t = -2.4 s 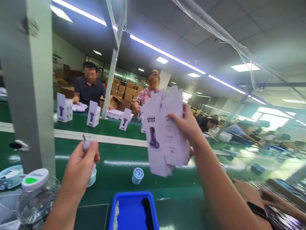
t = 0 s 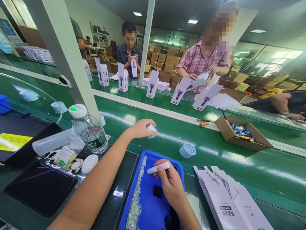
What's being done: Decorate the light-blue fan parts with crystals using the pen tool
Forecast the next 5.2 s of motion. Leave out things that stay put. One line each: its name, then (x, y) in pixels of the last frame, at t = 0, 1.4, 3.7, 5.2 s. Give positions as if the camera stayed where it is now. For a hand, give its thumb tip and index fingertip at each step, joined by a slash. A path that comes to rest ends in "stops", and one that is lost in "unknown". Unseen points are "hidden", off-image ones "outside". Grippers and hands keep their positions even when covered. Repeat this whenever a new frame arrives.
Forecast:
white pen tool: (158, 168) (179, 184) (170, 170) (186, 178)
light-blue round fan part: (152, 130) (161, 124) (119, 131) hidden
light-blue round fan part: (187, 150) (187, 150) (154, 140) (150, 122)
left hand: (156, 133)/(155, 128) (160, 114)/(158, 119) (157, 146)/(159, 132) (158, 118)/(155, 115)
right hand: (159, 166)/(155, 167) (175, 179)/(172, 182) (169, 168)/(168, 164) (183, 170)/(184, 179)

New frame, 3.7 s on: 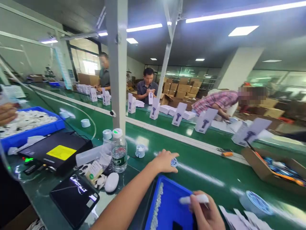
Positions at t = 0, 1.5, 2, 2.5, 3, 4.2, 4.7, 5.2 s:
white pen tool: (194, 199) (213, 215) (207, 213) (200, 210) (216, 199) hidden hidden (213, 188)
light-blue round fan part: (174, 163) (172, 144) (172, 143) (176, 143) (197, 162) (227, 182) (224, 182) (217, 155)
left hand: (177, 172)/(178, 157) (178, 142)/(174, 139) (178, 142)/(173, 136) (175, 134)/(173, 137) (194, 153)/(189, 156) (207, 157)/(190, 167) (204, 157)/(193, 167) (205, 159)/(191, 149)
right hand: (192, 196)/(191, 194) (209, 203)/(212, 217) (203, 204)/(206, 216) (197, 204)/(199, 213) (219, 205)/(216, 197) unknown

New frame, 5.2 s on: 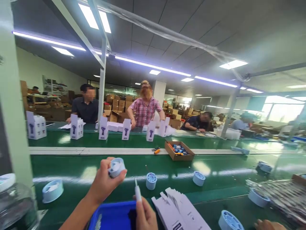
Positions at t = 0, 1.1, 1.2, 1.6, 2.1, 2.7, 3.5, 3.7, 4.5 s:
white pen tool: (138, 194) (115, 221) (114, 222) (115, 223) (136, 216) (134, 212) (136, 214) (135, 216) (142, 204)
light-blue round fan part: hidden hidden hidden (81, 196) (82, 194) (89, 182) (102, 168) (102, 168) (120, 177)
left hand: (125, 171)/(116, 167) (88, 185)/(83, 180) (84, 188)/(84, 183) (87, 189)/(90, 190) (90, 192)/(91, 189) (93, 184)/(91, 180) (104, 167)/(96, 168) (104, 165)/(99, 164) (122, 169)/(119, 172)
right hand: (139, 200)/(133, 198) (115, 217)/(113, 220) (115, 218)/(113, 220) (116, 218)/(115, 221) (133, 207)/(134, 216) (132, 207)/(132, 214) (133, 205)/(134, 210) (133, 206)/(134, 213) (143, 207)/(143, 202)

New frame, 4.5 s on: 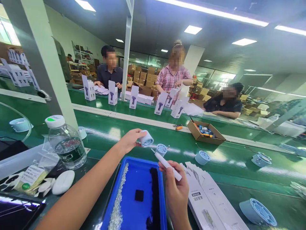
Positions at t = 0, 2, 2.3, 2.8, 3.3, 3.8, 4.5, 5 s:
white pen tool: (167, 165) hidden hidden (158, 160) (157, 168) (147, 167) (147, 171) (148, 171)
light-blue round fan part: (146, 139) (151, 148) (156, 144) (157, 144) (139, 143) hidden hidden hidden
light-blue round fan part: hidden hidden hidden (88, 136) (88, 136) (88, 136) (100, 131) (108, 128)
left hand: (149, 133)/(145, 135) (152, 135)/(147, 140) (163, 139)/(154, 140) (161, 137)/(153, 141) (144, 152)/(141, 140) (130, 133)/(131, 127) (117, 141)/(119, 137) (129, 124)/(122, 125)

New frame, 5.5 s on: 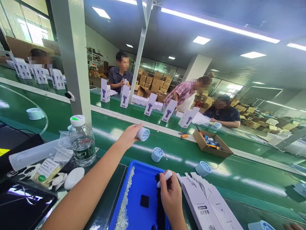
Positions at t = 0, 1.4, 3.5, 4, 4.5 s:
white pen tool: (164, 178) (158, 185) hidden hidden (168, 161)
light-blue round fan part: (143, 134) (150, 138) hidden hidden (217, 143)
left hand: (145, 123)/(142, 129) (151, 129)/(147, 134) (165, 137)/(159, 139) (176, 144)/(167, 147) (157, 131)/(150, 131)
right hand: (162, 174)/(163, 181) (153, 183)/(153, 187) unknown

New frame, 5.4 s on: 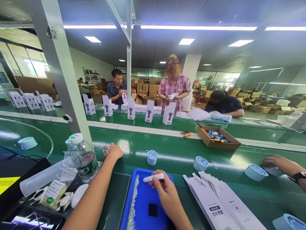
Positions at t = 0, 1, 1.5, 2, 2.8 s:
white pen tool: (153, 178) (152, 182) (164, 179) (167, 182) (161, 186)
light-blue round fan part: hidden (133, 156) (139, 151) (140, 140) (146, 142)
left hand: (122, 154)/(119, 150) (133, 160)/(139, 156) (140, 153)/(143, 146) (141, 131)/(140, 136) (141, 135)/(143, 135)
right hand: (154, 176)/(151, 176) (153, 179)/(152, 179) (161, 178)/(161, 181) (164, 177)/(164, 182) (158, 183)/(158, 187)

